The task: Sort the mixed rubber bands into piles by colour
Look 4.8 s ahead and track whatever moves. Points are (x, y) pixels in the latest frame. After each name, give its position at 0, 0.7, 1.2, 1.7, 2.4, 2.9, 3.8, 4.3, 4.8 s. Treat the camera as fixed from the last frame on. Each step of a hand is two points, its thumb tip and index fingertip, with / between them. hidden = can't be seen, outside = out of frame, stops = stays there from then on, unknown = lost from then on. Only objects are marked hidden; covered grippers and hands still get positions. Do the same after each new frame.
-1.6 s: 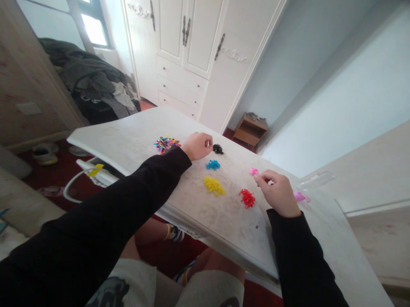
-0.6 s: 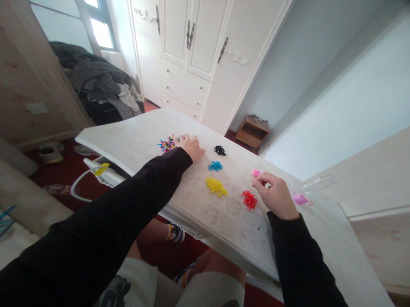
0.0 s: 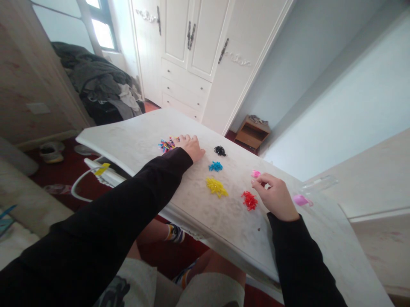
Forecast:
pink rubber band: hidden hidden hidden hidden hidden hidden (224, 169) (258, 172) hidden
left hand: (203, 151)/(195, 142) (194, 143)/(197, 135) (206, 144)/(214, 131) (208, 149)/(218, 138) (215, 174)/(237, 161) (213, 183)/(238, 172) (223, 171)/(223, 169) (225, 151)/(220, 149) (212, 147)/(213, 147)
right hand: (253, 180)/(255, 190) (252, 181)/(255, 190) (252, 181)/(255, 190) (251, 182)/(254, 191) (229, 195)/(225, 177) (216, 206)/(211, 182) (228, 191)/(223, 177) (258, 175)/(257, 172) (258, 176)/(258, 174)

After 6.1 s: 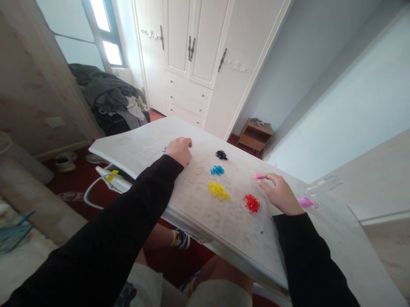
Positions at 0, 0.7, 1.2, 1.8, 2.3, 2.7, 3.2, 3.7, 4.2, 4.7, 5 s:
pink rubber band: hidden (190, 144) (193, 154) (195, 154) (196, 153) (202, 152) (208, 152) (211, 153) (238, 161) (241, 168) (253, 166)
red rubber band: hidden hidden (192, 153) (194, 153) (194, 153) (201, 152) (206, 152) (210, 152) (236, 161) (238, 169) (240, 168)
left hand: (186, 152)/(191, 149) (190, 145)/(193, 144) (194, 150)/(193, 149) (193, 149)/(197, 151) (196, 155)/(195, 154) (199, 153)/(200, 154) (203, 152)/(206, 150) (206, 155)/(209, 153) (236, 161)/(240, 160) (238, 170)/(248, 166) (239, 168)/(245, 164)
right hand: (258, 180)/(255, 179) (259, 181)/(255, 180) (258, 183)/(255, 181) (257, 183)/(254, 182) (257, 183)/(254, 183) (258, 182)/(254, 181) (257, 183)/(253, 183) (255, 184)/(252, 184) (251, 181)/(249, 172) (241, 189)/(239, 169) (253, 177)/(250, 167)

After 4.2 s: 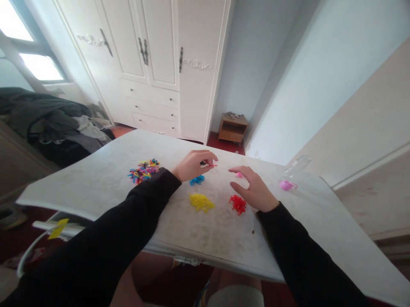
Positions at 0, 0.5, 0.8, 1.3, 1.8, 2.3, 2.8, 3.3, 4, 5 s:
pink rubber band: (215, 165) (219, 172) (230, 167) (244, 171) hidden hidden hidden hidden hidden hidden
red rubber band: (213, 165) (216, 173) (218, 172) (218, 167) (217, 167) (220, 173) (220, 174) (221, 175) (221, 176) (232, 188)
left hand: (213, 165)/(216, 163) (217, 174)/(225, 167) (217, 172)/(223, 166) (217, 168)/(217, 161) (217, 168)/(217, 160) (220, 173)/(221, 166) (220, 174)/(221, 166) (218, 176)/(220, 168) stops
right hand: (231, 182)/(228, 173) (224, 193)/(216, 173) (232, 179)/(227, 168) (244, 172)/(243, 171) (242, 172)/(242, 170) (228, 189)/(221, 175) (227, 190)/(221, 176) (228, 189)/(222, 177) (227, 191)/(221, 178) (230, 187)/(240, 199)

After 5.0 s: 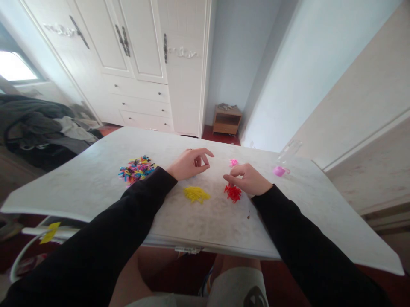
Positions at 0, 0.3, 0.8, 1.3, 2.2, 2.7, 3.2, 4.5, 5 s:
blue rubber band: hidden hidden hidden hidden hidden hidden (164, 153) (208, 167) (213, 171)
black rubber band: hidden hidden hidden hidden hidden hidden (165, 153) (209, 166) (213, 168)
left hand: (208, 167)/(212, 159) (207, 168)/(213, 159) (206, 169)/(213, 160) (206, 169)/(212, 160) (154, 157)/(159, 144) (151, 156)/(156, 143) (169, 149)/(164, 140) (209, 161)/(208, 157) (213, 177)/(216, 169)
right hand: (223, 176)/(234, 187) (223, 176)/(234, 186) (219, 182)/(231, 191) (220, 178)/(231, 191) (222, 175)/(227, 189) (221, 176)/(227, 189) (221, 176)/(227, 189) (213, 180)/(205, 176) (215, 176)/(213, 174)

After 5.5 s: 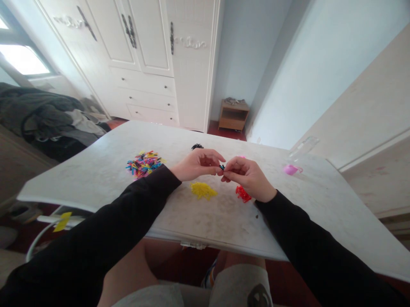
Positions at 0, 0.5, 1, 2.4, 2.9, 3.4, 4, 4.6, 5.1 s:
blue rubber band: (222, 168) (223, 168) (225, 165) (222, 170) (202, 165) hidden hidden hidden hidden
black rubber band: (222, 166) (221, 166) (200, 140) hidden hidden hidden hidden hidden hidden
left hand: (224, 173)/(224, 165) (223, 171)/(219, 168) (200, 142)/(197, 142) (221, 172)/(219, 171) (202, 163)/(202, 163) (197, 161)/(200, 163) (151, 151)/(158, 148) (153, 150)/(159, 145) (155, 155)/(162, 150)
right hand: (222, 174)/(226, 172) (221, 172)/(225, 171) (224, 169)/(228, 169) (225, 172)/(225, 174) (228, 172)/(226, 175) stops

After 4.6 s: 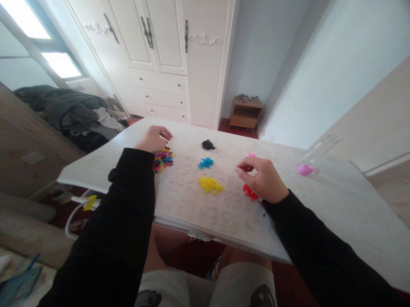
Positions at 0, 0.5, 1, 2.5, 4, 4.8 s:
yellow rubber band: hidden hidden (172, 143) (238, 159) (221, 183) hidden
left hand: (166, 145)/(171, 140) (167, 150)/(174, 145) (172, 145)/(172, 140) (239, 161)/(239, 150) (237, 156)/(233, 146) (237, 164)/(237, 151)
right hand: (239, 169)/(238, 175) (238, 170)/(238, 175) (238, 172)/(237, 176) (241, 161)/(240, 164) (226, 182)/(225, 187) (241, 162)/(240, 157)

